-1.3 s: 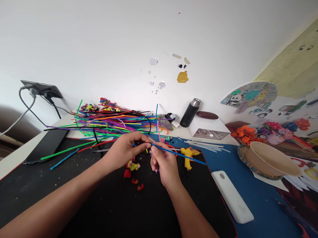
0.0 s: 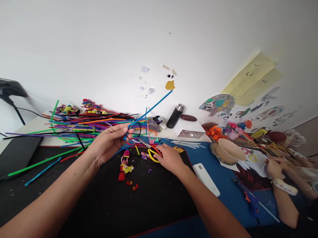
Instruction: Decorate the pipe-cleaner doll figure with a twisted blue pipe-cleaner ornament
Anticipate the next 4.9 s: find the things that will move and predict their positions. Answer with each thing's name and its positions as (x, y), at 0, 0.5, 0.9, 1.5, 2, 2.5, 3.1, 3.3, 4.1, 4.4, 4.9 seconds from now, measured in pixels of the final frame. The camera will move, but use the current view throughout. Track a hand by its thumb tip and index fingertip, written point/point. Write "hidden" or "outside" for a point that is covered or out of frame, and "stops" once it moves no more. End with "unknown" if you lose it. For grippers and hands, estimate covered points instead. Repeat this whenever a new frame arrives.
blue zigzag pipe cleaner: (131, 126) (128, 124) (127, 123) (128, 125) (130, 128) (133, 132) (136, 136) (137, 137) (140, 144) (140, 146) (141, 148)
red and yellow scissors: (152, 151) (151, 150) (151, 154) (152, 166) (148, 163) (148, 164) (144, 166) (143, 167) (146, 167) stops
left hand: (131, 129)/(130, 125) (128, 128)/(128, 124) (127, 127)/(126, 127) (129, 127)/(128, 129) (131, 129)/(129, 132) (136, 132)/(133, 135) (141, 137)/(136, 140) (141, 138)/(137, 142) (146, 144)/(142, 145) (146, 144)/(142, 146) (147, 146)/(142, 149)
right hand: (155, 154)/(156, 150) (158, 156)/(155, 151) (156, 161)/(152, 154) (163, 170)/(154, 168) (156, 171)/(150, 164) (155, 167)/(142, 159) (143, 174)/(138, 158) (140, 174)/(138, 158) (142, 168)/(138, 159) (141, 166)/(137, 162) (139, 167)/(138, 166)

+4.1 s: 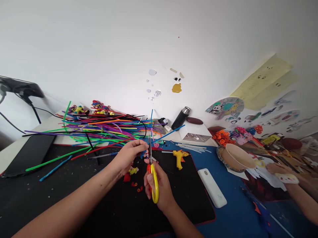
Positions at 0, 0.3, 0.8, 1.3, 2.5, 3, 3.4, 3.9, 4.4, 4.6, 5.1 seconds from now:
blue zigzag pipe cleaner: (147, 147) (146, 149) (147, 151) (144, 141) (150, 148) (149, 149) (149, 150) (150, 151) (152, 151) (154, 152) (154, 149)
red and yellow scissors: (152, 171) (152, 172) (152, 173) (155, 176) (159, 173) stops
left hand: (152, 147)/(148, 148) (152, 147)/(148, 149) (153, 149)/(148, 152) (149, 141)/(144, 144) (153, 149)/(149, 150) (154, 149)/(149, 152) (153, 149)/(148, 152) (153, 149)/(149, 154) (156, 149)/(151, 153) (157, 153)/(152, 156) (158, 151)/(150, 157)
right hand: (148, 172)/(144, 161) (147, 169)/(143, 164) (145, 170)/(143, 168) (148, 175)/(148, 168) (155, 153)/(152, 151) (152, 150)/(149, 150) (151, 151)/(148, 153) (152, 152)/(150, 156) (154, 152)/(153, 155) (155, 153)/(154, 156) (158, 150)/(155, 152)

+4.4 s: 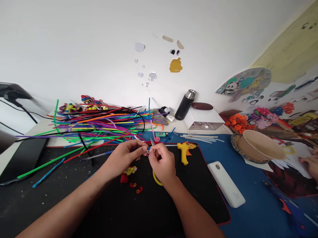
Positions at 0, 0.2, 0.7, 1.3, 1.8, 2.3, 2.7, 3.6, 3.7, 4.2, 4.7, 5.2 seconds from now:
left hand: (151, 148)/(148, 151) (152, 152)/(148, 155) (152, 151)/(146, 156) (153, 155)/(147, 158) (142, 141)/(141, 146) (144, 149)/(139, 152) (144, 145)/(139, 150) (144, 142)/(141, 148) (144, 143)/(141, 148) (145, 146)/(141, 148) (152, 151)/(146, 153) (153, 152)/(146, 154)
right hand: (151, 150)/(151, 153) (153, 151)/(152, 153) (154, 148)/(152, 149) (151, 150)/(151, 154) (156, 147)/(157, 152) (157, 147)/(157, 151) (158, 146)/(157, 150) (158, 147)/(158, 151) (158, 147)/(158, 151) (158, 147)/(158, 152) (155, 149)/(153, 149) (152, 151)/(153, 151)

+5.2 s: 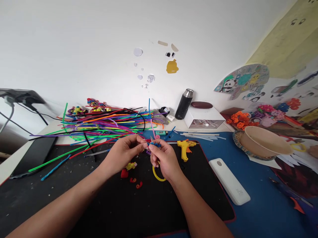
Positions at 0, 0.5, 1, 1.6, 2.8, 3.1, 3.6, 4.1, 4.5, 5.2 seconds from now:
right hand: (149, 144)/(151, 146) (150, 144)/(152, 146) (150, 144)/(151, 147) (150, 144)/(152, 146) (151, 144)/(153, 145) (151, 143)/(152, 145) (153, 141)/(152, 145) (159, 138)/(157, 144) (159, 138)/(157, 142) (158, 142)/(156, 146)

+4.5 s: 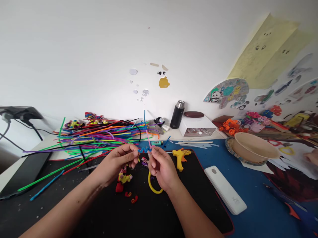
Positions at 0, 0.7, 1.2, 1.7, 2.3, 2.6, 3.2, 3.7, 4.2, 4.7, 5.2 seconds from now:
left hand: (140, 152)/(138, 156) (142, 156)/(141, 159) (143, 158)/(143, 161) (142, 156)/(141, 158) (135, 147)/(140, 150) (142, 152)/(140, 157) (144, 155)/(141, 159) (143, 154)/(140, 159) (143, 155)/(142, 159) (142, 153)/(142, 154) (143, 154)/(141, 158)
right hand: (153, 148)/(152, 152) (152, 152)/(150, 156) (152, 153)/(151, 155) (152, 152)/(151, 157) (149, 152)/(148, 155) (147, 152)/(148, 157) (146, 154)/(148, 155) (147, 153)/(147, 155) (146, 154)/(148, 158) (150, 151)/(151, 155) (151, 151)/(151, 156)

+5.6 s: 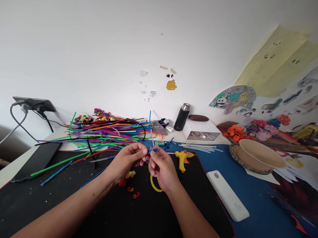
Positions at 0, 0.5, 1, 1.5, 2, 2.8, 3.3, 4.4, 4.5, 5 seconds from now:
right hand: (152, 150)/(152, 153) (152, 150)/(154, 155) (152, 150)/(154, 156) (150, 153)/(151, 159) (151, 154)/(150, 159) (155, 149)/(154, 159) (158, 146)/(157, 156) stops

